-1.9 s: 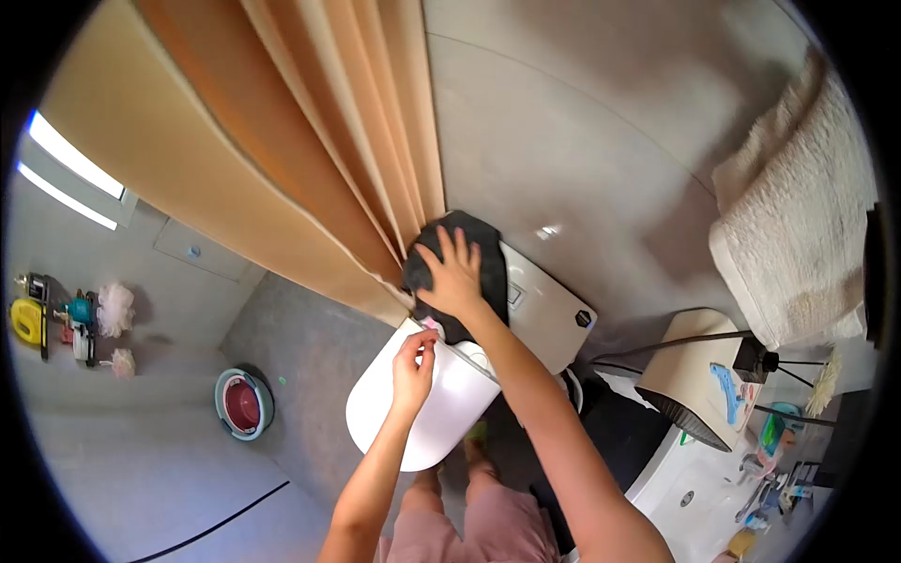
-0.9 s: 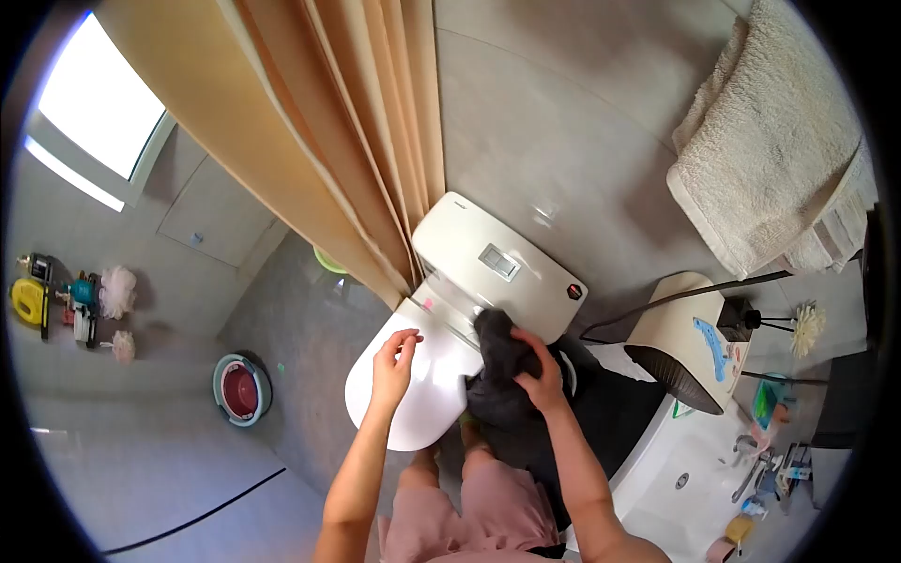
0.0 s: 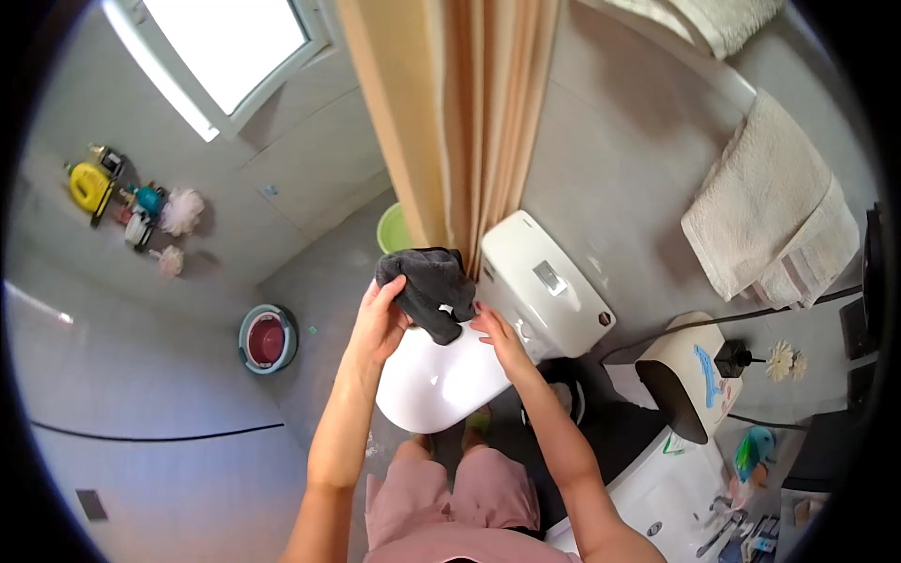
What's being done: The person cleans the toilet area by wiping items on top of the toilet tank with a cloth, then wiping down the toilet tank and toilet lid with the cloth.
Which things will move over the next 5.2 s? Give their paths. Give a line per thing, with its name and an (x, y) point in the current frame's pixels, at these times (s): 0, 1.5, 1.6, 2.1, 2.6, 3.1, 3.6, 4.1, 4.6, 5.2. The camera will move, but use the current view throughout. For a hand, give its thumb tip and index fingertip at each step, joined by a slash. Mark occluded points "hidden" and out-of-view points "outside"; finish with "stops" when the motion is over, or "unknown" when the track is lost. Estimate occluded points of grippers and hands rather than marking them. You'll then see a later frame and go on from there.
dark gray and yellow cleaning cloth: (427, 289) (207, 349) (200, 352) (276, 325) (451, 337) (544, 223) (529, 232) (521, 240) (594, 326) (535, 291)
left hand: (399, 275)/(404, 261) (173, 336)/(175, 345) (172, 331)/(184, 329) (283, 362)/(288, 315) (436, 330)/(450, 304) (470, 318)/(474, 311) (435, 329)/(442, 327) (455, 319)/(462, 319) (499, 329)/(506, 330) (468, 330)/(477, 331)
right hand: (490, 306)/(474, 309) (202, 299)/(221, 290) (185, 311)/(205, 303) (248, 300)/(251, 282) (470, 331)/(476, 290) (517, 245)/(537, 214) (499, 240)/(509, 227) (491, 241)/(510, 207) (567, 323)/(600, 302) (504, 287)/(520, 256)

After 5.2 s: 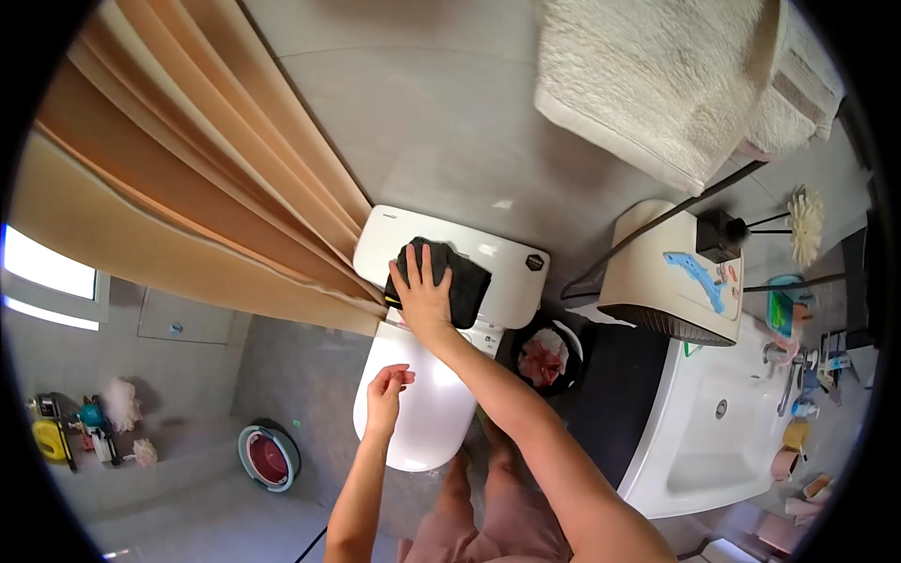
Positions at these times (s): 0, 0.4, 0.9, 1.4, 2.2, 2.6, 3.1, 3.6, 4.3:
dark gray and yellow cleaning cloth: (439, 283) (518, 314) (435, 297) (444, 314) (431, 312) (457, 327) (486, 334) (520, 317) (525, 303)
left hand: (397, 369)/(407, 363) (425, 364)/(436, 360) (414, 377)/(408, 362) (424, 365)/(390, 345) (425, 365)/(391, 343) (426, 366)/(392, 344) (425, 366)/(392, 342) (424, 363)/(398, 340) (489, 327)/(498, 317)
right hand: (405, 300)/(398, 260) (509, 334)/(490, 305) (420, 317)/(398, 295) (433, 318)/(408, 317) (426, 318)/(406, 316) (454, 333)/(439, 329) (480, 337)/(470, 336) (505, 322)/(538, 315) (517, 306)/(532, 293)

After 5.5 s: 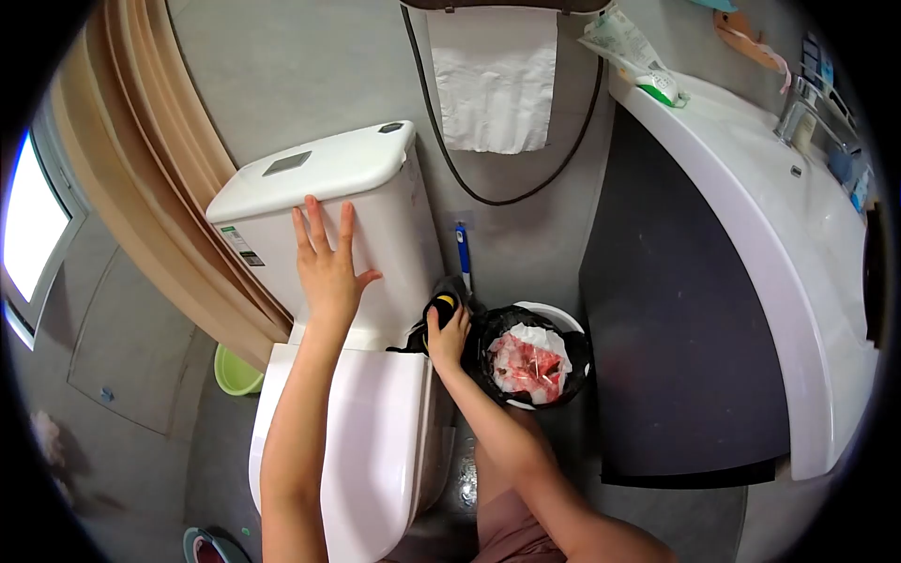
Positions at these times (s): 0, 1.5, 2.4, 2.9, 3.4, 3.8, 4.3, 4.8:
dark gray and yellow cleaning cloth: (442, 312) (468, 364) (429, 304) (417, 312) (314, 357) (311, 405) (260, 434) (258, 429)
left hand: (374, 272)/(350, 197) (375, 384)/(331, 349) (376, 388)/(330, 354) (329, 388)/(280, 369) (302, 402)/(283, 385) (272, 451)/(252, 438) (267, 467)/(221, 448) (245, 505)/(244, 496)
right hand: (430, 305)/(457, 293) (474, 342)/(492, 324) (430, 299)/(441, 270) (424, 315)/(416, 285) (300, 381)/(283, 346) (313, 430)/(285, 407) (246, 449)/(244, 432) (250, 449)/(244, 430)

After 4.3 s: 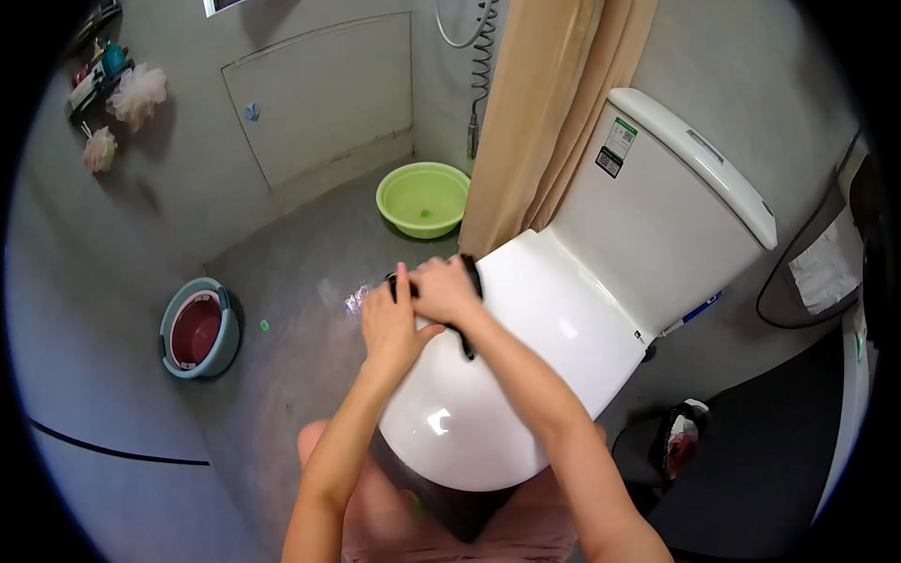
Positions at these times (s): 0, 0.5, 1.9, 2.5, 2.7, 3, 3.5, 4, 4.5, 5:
dark gray and yellow cleaning cloth: (445, 291) (454, 287) (598, 368) (542, 238) (568, 262) (633, 332) (625, 250) (702, 220) (627, 265) (583, 244)
left hand: (434, 329)/(403, 269) (350, 337)/(353, 326) (526, 284)/(513, 264) (541, 296)/(524, 260) (541, 296)/(527, 261) (542, 297)/(526, 260) (545, 296)/(529, 261) (553, 287)/(534, 257) (567, 284)/(545, 248) (566, 284)/(545, 247)
right hand: (415, 291)/(424, 274) (423, 296)/(431, 273) (573, 388)/(589, 349) (540, 228)/(536, 216) (567, 254)/(561, 240) (634, 324)/(629, 310) (623, 279)/(613, 260) (681, 234)/(673, 213) (616, 274)/(607, 257) (568, 256)/(568, 255)

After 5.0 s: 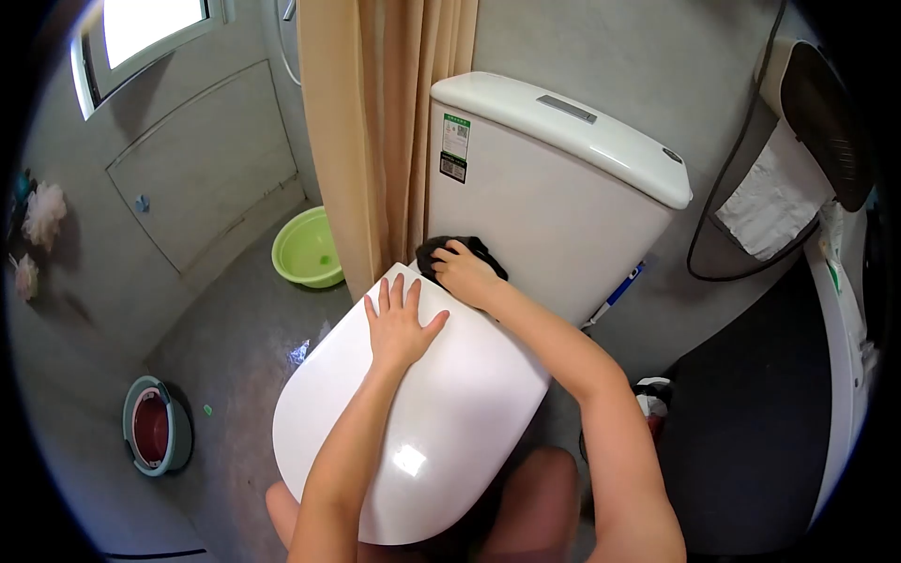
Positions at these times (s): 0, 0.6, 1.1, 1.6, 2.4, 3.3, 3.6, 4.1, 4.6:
dark gray and yellow cleaning cloth: (459, 260) (590, 337) (488, 360) (474, 365) (452, 300) (465, 307) (471, 314) (490, 318) (471, 317)
left hand: (444, 312)/(413, 279) (444, 312)/(414, 278) (421, 293)/(417, 287) (402, 304)/(410, 295) (416, 310)/(408, 283) stops
right hand: (445, 278)/(447, 276) (580, 355)/(577, 349) (539, 301)/(526, 317) (452, 388)/(434, 353) (425, 279)/(430, 285) (431, 283)/(432, 287) (441, 289)/(446, 288) (464, 289)/(468, 291) (441, 288)/(446, 293)

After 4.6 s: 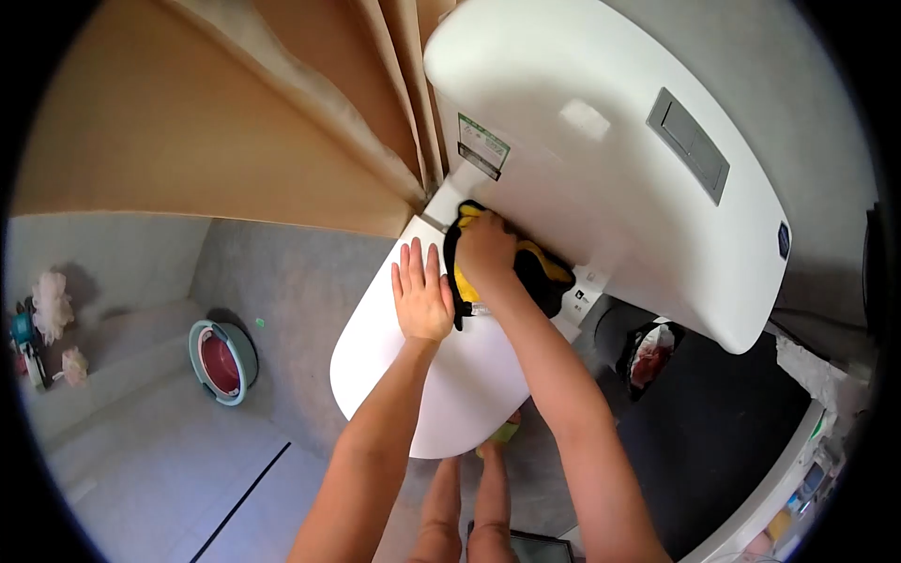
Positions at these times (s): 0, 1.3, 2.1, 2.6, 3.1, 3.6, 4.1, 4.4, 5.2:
dark gray and yellow cleaning cloth: (501, 265) (547, 304) (548, 304) (578, 345) (481, 231) (574, 304) (588, 339) (550, 291) (583, 361)
left hand: (442, 275)/(431, 244) (442, 274)/(432, 242) (445, 274)/(432, 242) (469, 308)/(452, 280) (475, 317)/(454, 289) stops
right hand: (468, 231)/(474, 229) (517, 285)/(529, 277) (528, 283)/(529, 268) (575, 306)/(578, 315) (430, 216)/(427, 196) (534, 289)/(542, 269) (579, 302)/(587, 304) (497, 275)/(506, 252) (598, 324)/(596, 318)

